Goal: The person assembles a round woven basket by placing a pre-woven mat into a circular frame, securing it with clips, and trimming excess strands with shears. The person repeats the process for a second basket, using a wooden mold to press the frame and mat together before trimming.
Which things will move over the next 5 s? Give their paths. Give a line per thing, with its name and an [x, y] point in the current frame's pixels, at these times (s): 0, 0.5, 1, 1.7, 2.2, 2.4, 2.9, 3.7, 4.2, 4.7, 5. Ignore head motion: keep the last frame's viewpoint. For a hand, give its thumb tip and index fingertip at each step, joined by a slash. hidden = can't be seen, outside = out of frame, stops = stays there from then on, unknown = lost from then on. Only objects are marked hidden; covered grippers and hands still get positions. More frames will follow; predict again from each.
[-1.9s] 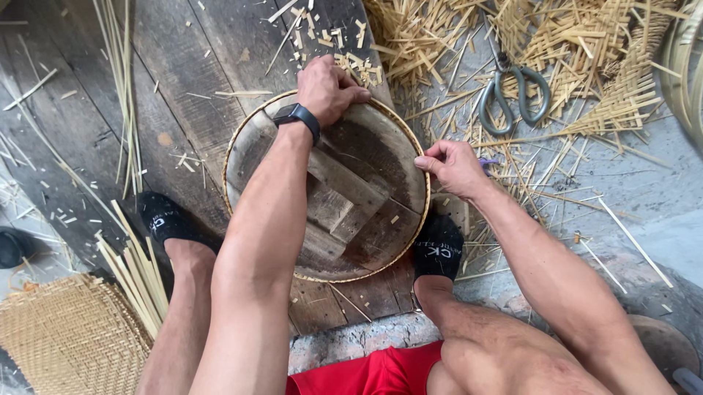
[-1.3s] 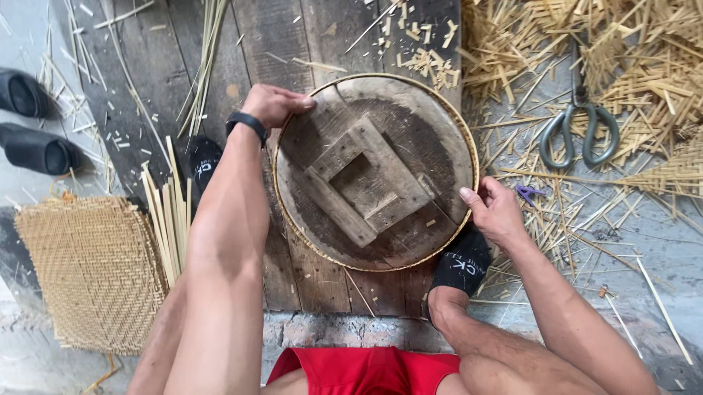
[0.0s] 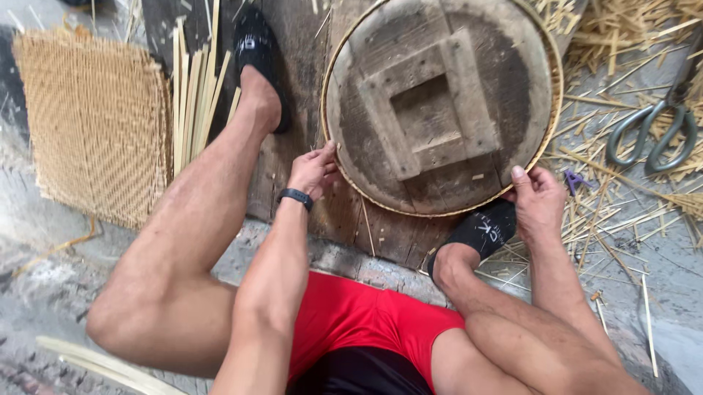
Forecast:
round wooden mold: [439, 101] [444, 86] [439, 89] [447, 97] [615, 110] outside outside outside stops
round woven bamboo basket: [442, 102] [446, 86] [437, 89] [431, 94] [364, 110] [423, 99] [417, 96] [419, 92] [428, 93] stops
thin bamboo hoop: hidden hidden hidden hidden hidden outside outside outside outside outside [449, 343]
left hand: [330, 141]/[334, 147] [349, 139]/[350, 145] [382, 184]/[374, 183] [327, 151]/[344, 143] [328, 149]/[323, 136] [326, 145]/[317, 129] [321, 149]/[319, 141] [323, 144]/[304, 136] [298, 125]/[264, 117] unknown
right hand: [516, 165]/[512, 166] [522, 152]/[525, 146] [508, 167]/[511, 170] [384, 141]/[399, 86] [567, 191]/[639, 118] [690, 182]/outside outside outside outside unknown

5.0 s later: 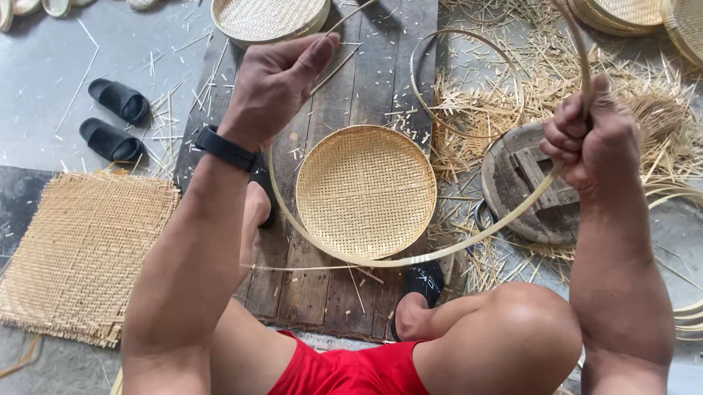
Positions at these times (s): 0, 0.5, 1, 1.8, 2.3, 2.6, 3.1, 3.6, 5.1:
thin bamboo hoop: [406, 261] [363, 214] [356, 216] [348, 216] [412, 214] [455, 106] [403, 173] [370, 227] [380, 228]
left hand: [328, 42]/[342, 30] [204, 54]/[228, 55] [195, 98]/[222, 77] [214, 107]/[179, 88] [445, 148]/[441, 143] [399, 136]/[411, 124] [382, 182]/[387, 173] [354, 245]/[355, 243] [263, 154]/[275, 141]
right hand: [608, 81]/[578, 127] [446, 179]/[436, 162] [454, 185]/[443, 182] [476, 154]/[470, 151] [474, 132]/[486, 139] [530, 122]/[536, 127] [412, 191]/[398, 161] [389, 250]/[394, 212] [475, 102]/[461, 125]

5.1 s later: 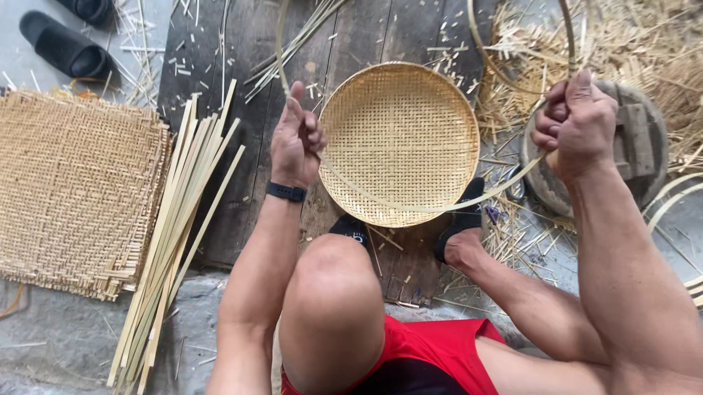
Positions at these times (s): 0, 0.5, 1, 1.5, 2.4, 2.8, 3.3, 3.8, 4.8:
round woven bamboo basket: [398, 145] [398, 145] [398, 145] [398, 145] [387, 155] [398, 163] [401, 164] [402, 163] [390, 159]
thin bamboo hoop: [428, 208] [396, 221] [395, 238] [420, 243] [364, 256] [381, 258] [392, 262] [398, 250] [376, 238]
purple clip: [492, 213] [492, 213] [492, 213] [492, 213] [495, 226] [516, 184] [411, 86] [369, 79] hidden
left hand: [287, 101]/[300, 82] [280, 105]/[292, 92] [290, 119]/[298, 106] [326, 161]/[315, 151] [324, 117]/[325, 102] [347, 111]/[360, 90] [350, 106]/[354, 86] [354, 103]/[358, 82] [352, 231]/[340, 220]
right hand: [589, 67]/[558, 96] [537, 97]/[521, 84] [504, 115]/[504, 103] [480, 140]/[481, 134] [493, 231]/[505, 220] [522, 199]/[526, 189] [418, 98]/[425, 88] [376, 101]/[374, 72] [416, 243]/[410, 238]

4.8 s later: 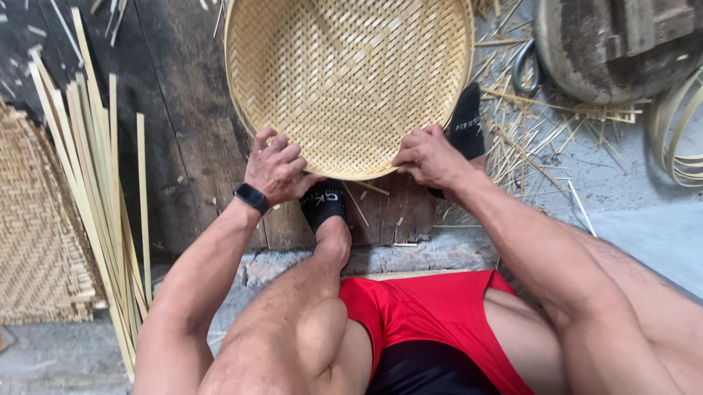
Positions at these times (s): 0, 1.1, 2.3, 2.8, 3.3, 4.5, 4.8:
round woven bamboo basket: [349, 60] [346, 61] [346, 67] [344, 68] [339, 71] [339, 83] [341, 82]
thin bamboo hoop: [351, 178] [330, 179] [329, 174] [327, 172] [320, 174] [317, 186] [318, 186]
left hand: [320, 176]/[302, 166] [317, 183]/[296, 175] [321, 175]/[310, 170] [321, 176]/[307, 168] [300, 173]/[283, 151] [291, 177]/[291, 170] [294, 176]/[292, 170]
right hand: [402, 171]/[394, 167] [375, 177]/[377, 148] [370, 174]/[379, 166] [377, 184]/[388, 164] [381, 168]/[385, 162] outside outside

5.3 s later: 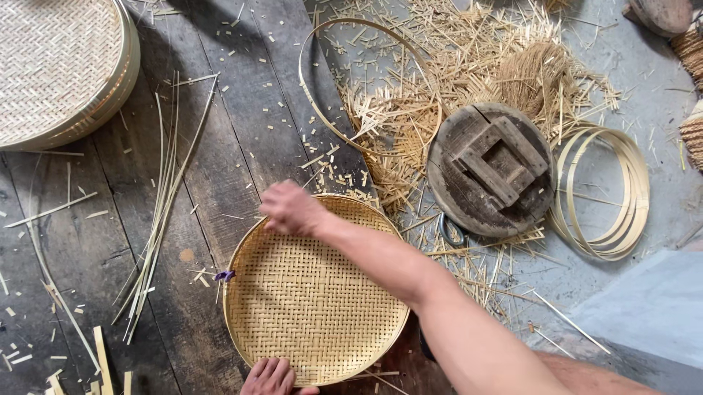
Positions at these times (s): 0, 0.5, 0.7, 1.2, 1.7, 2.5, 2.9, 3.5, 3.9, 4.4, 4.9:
round woven bamboo basket: [316, 291] [316, 292] [315, 290] [314, 287] [313, 285] [303, 287] [303, 286] [301, 286] [307, 276] [313, 256] [311, 257]
thin bamboo hoop: [321, 384] [319, 384] [317, 385] [314, 382] [314, 378] [317, 378] [327, 373] [331, 373] [327, 370] [311, 361] [300, 361]
left hand: [311, 389]/[286, 371] [311, 388]/[286, 368] [311, 389]/[283, 372] [309, 384]/[283, 370] [310, 380]/[283, 366] [325, 376]/[299, 374] [327, 377]/[303, 377] [325, 376]/[302, 381] [312, 380]/[296, 372] [301, 363]/[285, 355] [293, 369]/[283, 358]
right hand: [258, 234]/[270, 213] [290, 206]/[300, 197] [334, 191]/[341, 192] [379, 216]/[376, 207] [396, 241]/[395, 228] [382, 240]/[386, 220] [358, 363]/[360, 354] [360, 362]/[364, 346] [369, 354]/[365, 347] [320, 365]/[322, 357] [304, 374]/[307, 363]

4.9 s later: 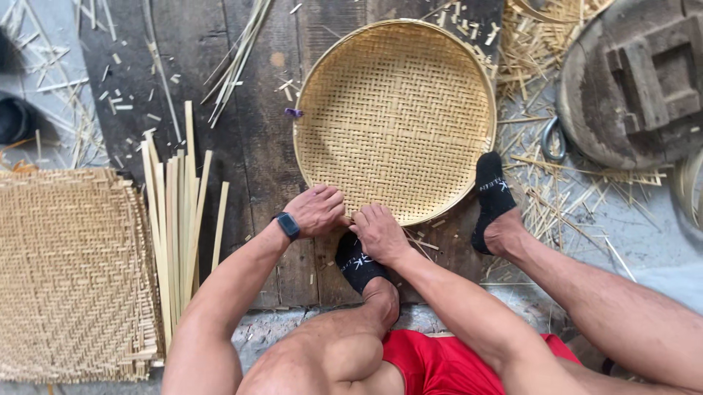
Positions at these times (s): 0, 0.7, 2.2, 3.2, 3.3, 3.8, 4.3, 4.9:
round woven bamboo basket: [394, 123] [396, 129] [395, 119] [391, 140] [390, 139] [394, 147] [393, 148] [388, 154]
thin bamboo hoop: [351, 217] [347, 221] [368, 217] [358, 214] [358, 214] [359, 215] [373, 217] [370, 217]
left hand: [343, 222]/[336, 209] [340, 220]/[329, 211] [353, 218]/[346, 205] [339, 212]/[342, 202] [334, 208]/[342, 199] [341, 209]/[341, 200] [362, 214]/[358, 210] [361, 214]/[356, 210]
right hand: [353, 229]/[358, 220] [350, 229]/[357, 226] [375, 221]/[380, 214] [371, 222]/[375, 217] [371, 222]/[373, 217] [369, 221]/[377, 217] [385, 220]/[383, 216] [385, 219]/[383, 217]

